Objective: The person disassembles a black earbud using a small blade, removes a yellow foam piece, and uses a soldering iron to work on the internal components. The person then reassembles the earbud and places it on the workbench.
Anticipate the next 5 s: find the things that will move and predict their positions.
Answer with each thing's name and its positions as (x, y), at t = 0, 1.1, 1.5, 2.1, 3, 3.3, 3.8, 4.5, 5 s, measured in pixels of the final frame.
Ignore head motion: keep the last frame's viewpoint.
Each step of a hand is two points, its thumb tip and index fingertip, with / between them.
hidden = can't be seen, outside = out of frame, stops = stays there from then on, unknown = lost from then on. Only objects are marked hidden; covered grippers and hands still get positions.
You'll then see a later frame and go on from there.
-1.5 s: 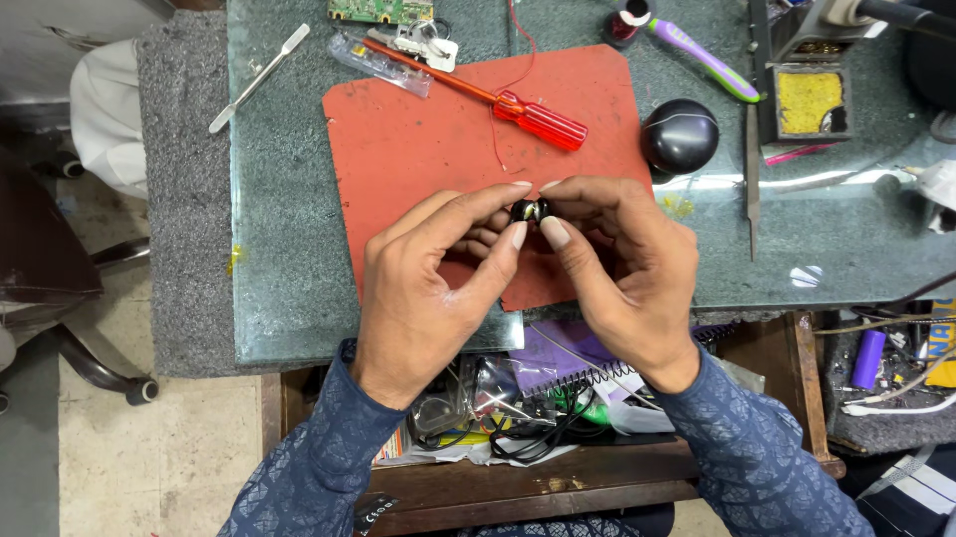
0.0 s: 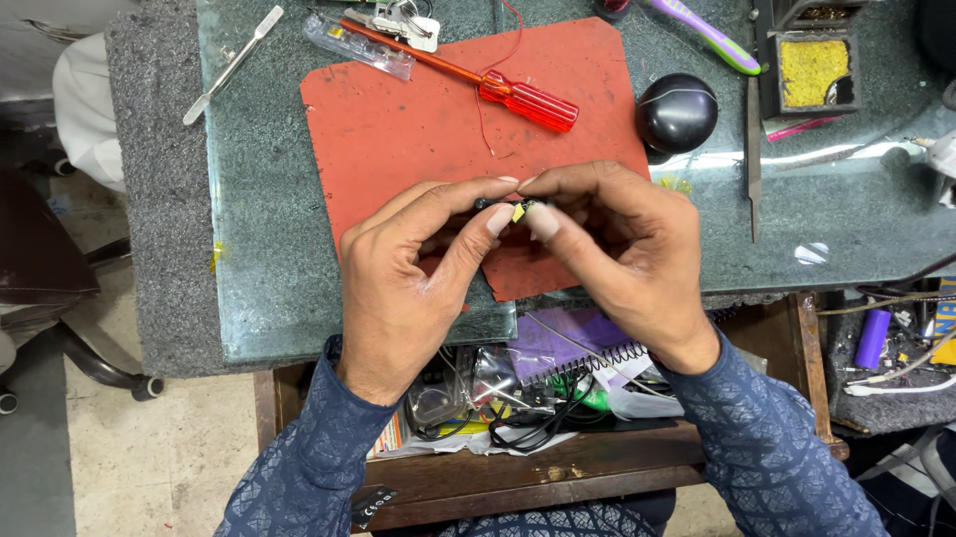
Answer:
black earbud with yellow inner piece: (509, 206) (517, 223) (503, 209) (508, 218) (513, 237) (512, 244) (511, 250) (482, 231) (482, 237)
small silver scalpel blade: hidden hidden hidden hidden hidden hidden hidden (566, 225) (556, 244)
left hand: (506, 214)/(509, 182) (514, 242)/(507, 206) (482, 225)/(488, 197) (486, 243)/(490, 220) (497, 262)/(495, 243) (493, 268)/(487, 253) (487, 268)/(484, 257) (453, 235)/(458, 207) (461, 242)/(467, 217)
right hand: (546, 212)/(535, 188) (541, 221)/(545, 194) (555, 220)/(571, 191) (519, 237)/(534, 211) (524, 246)/(538, 230) (521, 252)/(538, 237) (522, 255)/(542, 251) (585, 234)/(592, 206) (588, 252)/(576, 222)

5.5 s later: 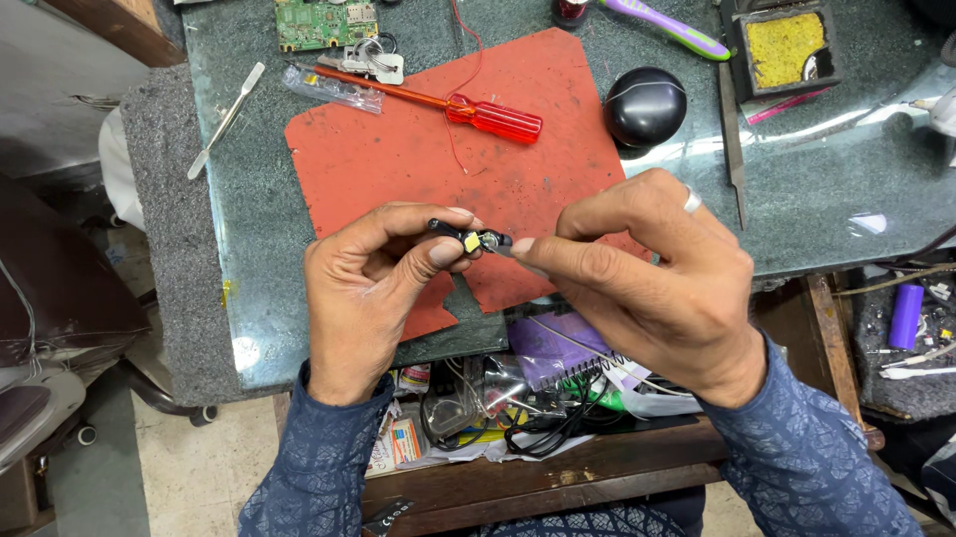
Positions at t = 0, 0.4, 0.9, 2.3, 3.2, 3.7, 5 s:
small silver scalpel blade: (524, 264) (512, 274) (497, 276) (500, 268) (500, 271) stops
left hand: (454, 245)/(458, 220) (460, 253)/(464, 226) (458, 255)/(460, 236) stops
right hand: (543, 263)/(525, 243) (523, 276)/(517, 255) (521, 278)/(515, 270) (527, 293)/(513, 273) (539, 290)/(513, 280) (525, 288)/(523, 280) (519, 282)/(533, 278)

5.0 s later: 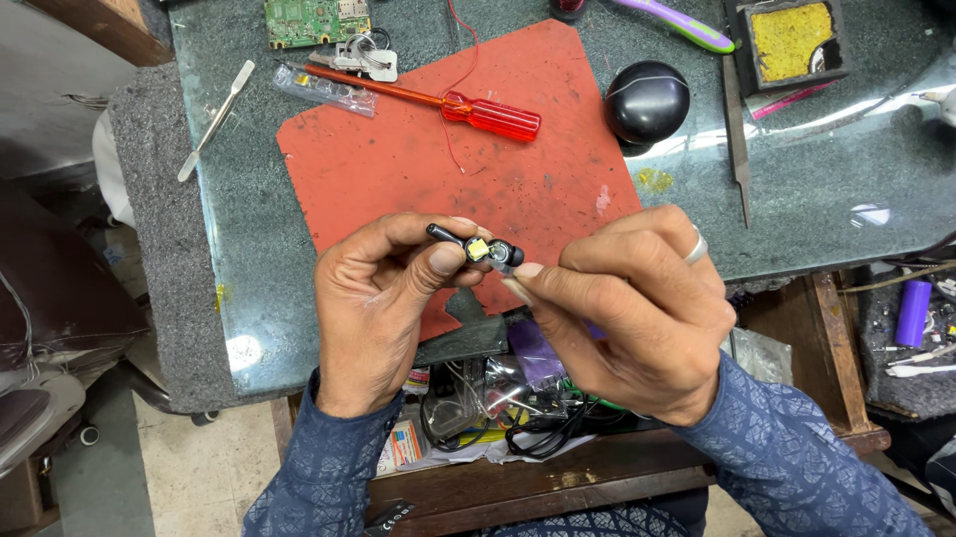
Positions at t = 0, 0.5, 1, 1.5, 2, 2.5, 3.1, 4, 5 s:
black earbud with yellow inner piece: (478, 248) (482, 253) (494, 247) (497, 238) (484, 219) (503, 221) (505, 225) (501, 214) (480, 279)
small silver scalpel blade: (506, 270) (505, 278) (517, 265) (526, 256) (552, 247) (542, 214) (530, 178) stops
left hand: (453, 249)/(459, 233) (474, 263)/(474, 239) (477, 268)/(468, 246) (482, 268)/(467, 245) (477, 246)/(456, 233) (498, 254)/(483, 234) (496, 256)/(479, 237) (490, 251)/(483, 232) (478, 230)/(467, 210)
right hand: (520, 276)/(534, 272) (524, 275)/(516, 263) (526, 271)/(537, 267) (528, 262)/(551, 267) (545, 246)/(567, 243) (524, 234)/(531, 207) (532, 239)/(533, 232) (530, 238)/(525, 220) (526, 218)/(514, 206)

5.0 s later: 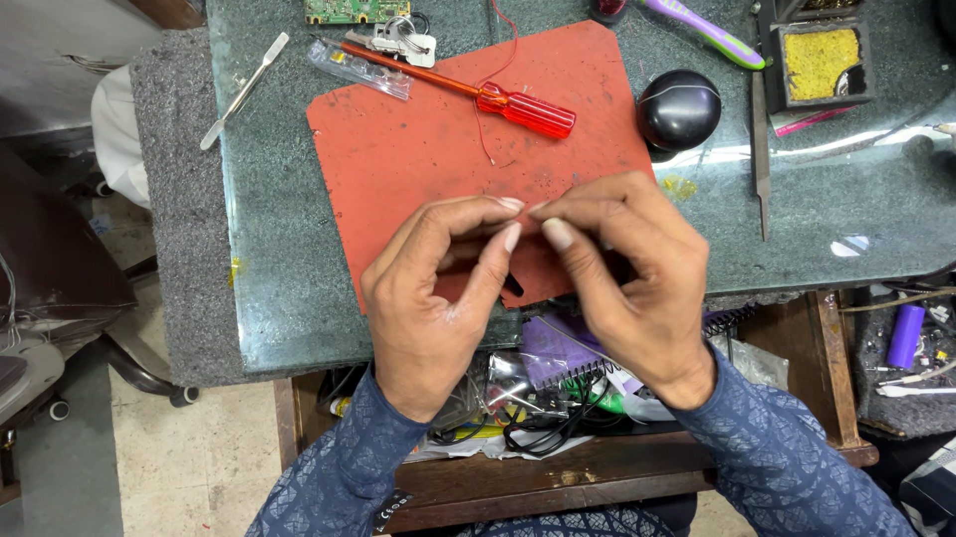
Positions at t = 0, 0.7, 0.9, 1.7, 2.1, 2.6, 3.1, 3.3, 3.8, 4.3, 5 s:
black earbud with yellow inner piece: (509, 282) (501, 249) (521, 231) (528, 250) (525, 257) (524, 267) (523, 269) (523, 265) (527, 276) stops
left hand: (511, 233)/(502, 211) (482, 268)/(466, 243) (498, 266)/(493, 231) (511, 263)/(505, 228) (514, 267)/(496, 241) (515, 274)/(505, 243) (516, 272)/(505, 242) (513, 269)/(502, 239) (512, 278)/(512, 247) (508, 275)/(503, 246) (509, 277)/(502, 248)
right hand: (558, 225)/(549, 211) (512, 286)/(518, 231) (529, 252)/(533, 217) (552, 233)/(555, 221) (552, 240)/(557, 217) (538, 260)/(547, 228) (538, 268)/(569, 257) (533, 263)/(581, 258) (532, 269)/(604, 255) (535, 263)/(607, 244) (531, 269)/(587, 244)

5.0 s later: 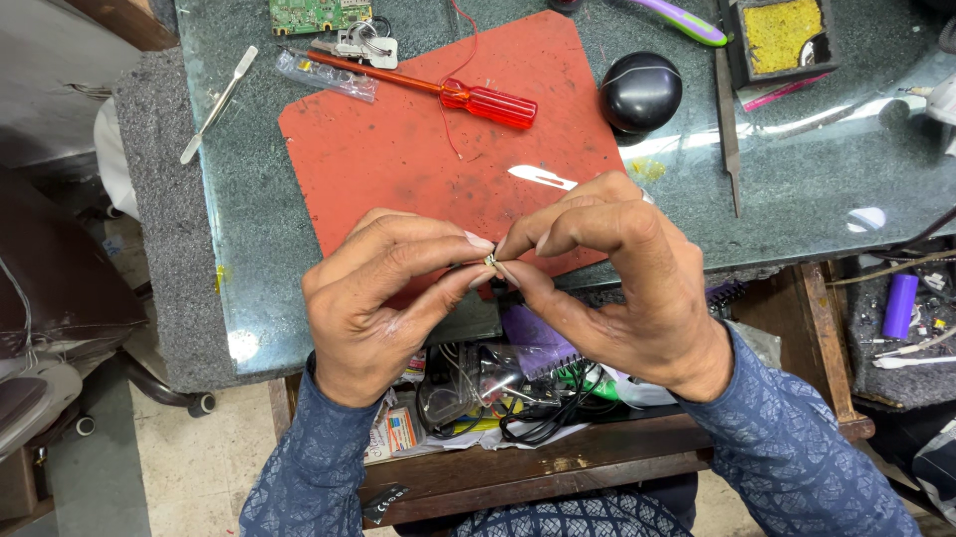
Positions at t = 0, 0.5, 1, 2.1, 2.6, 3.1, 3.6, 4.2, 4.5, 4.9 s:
black earbud with yellow inner piece: (493, 267) (495, 275) (495, 277) (492, 275) (493, 273) (494, 281) (493, 290) (490, 279) (494, 278) (505, 282)
left hand: (487, 272)/(475, 243) (488, 282)/(479, 253) (493, 288)/(478, 265) (485, 286)/(469, 258) (488, 285)/(470, 262) (490, 292)/(472, 269) (488, 297)/(473, 275) (487, 296)/(420, 273) (500, 291)/(433, 270) (518, 293)/(479, 253)
right hand: (505, 262)/(553, 233) (503, 268)/(566, 250) (495, 276)/(565, 262) (505, 279)/(564, 259) (502, 281)/(581, 280) (503, 291)/(583, 282) (507, 297)/(596, 283) (511, 291)/(597, 289) (524, 280)/(598, 259) (540, 277)/(608, 257)

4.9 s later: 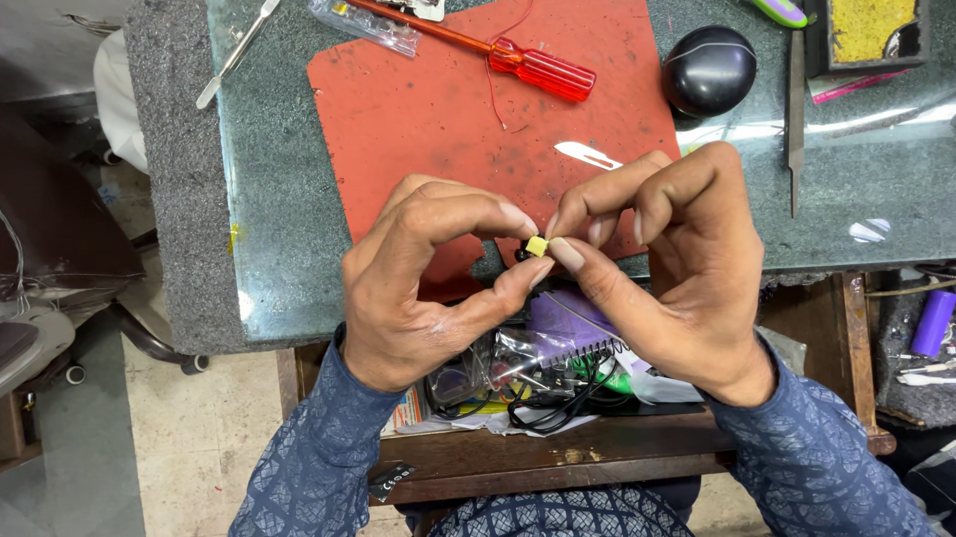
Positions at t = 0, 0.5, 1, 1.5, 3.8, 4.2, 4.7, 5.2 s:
black earbud with yellow inner piece: (533, 248) (545, 245) (544, 228) (537, 205) hidden (508, 176) stops
small silver scalpel blade: (589, 155) (589, 155) (592, 160) (582, 178) hidden (534, 203) (523, 203) (521, 203)
left hand: (545, 261)/(512, 212) (530, 250)/(535, 223) (525, 235)/(533, 200) (503, 230)/(494, 209) (514, 204)/(511, 156) (502, 200)/(493, 183) stops
right hand: (570, 246)/(650, 228) (604, 211)/(644, 185) (611, 179)/(626, 165) (611, 196)/(610, 175) unknown

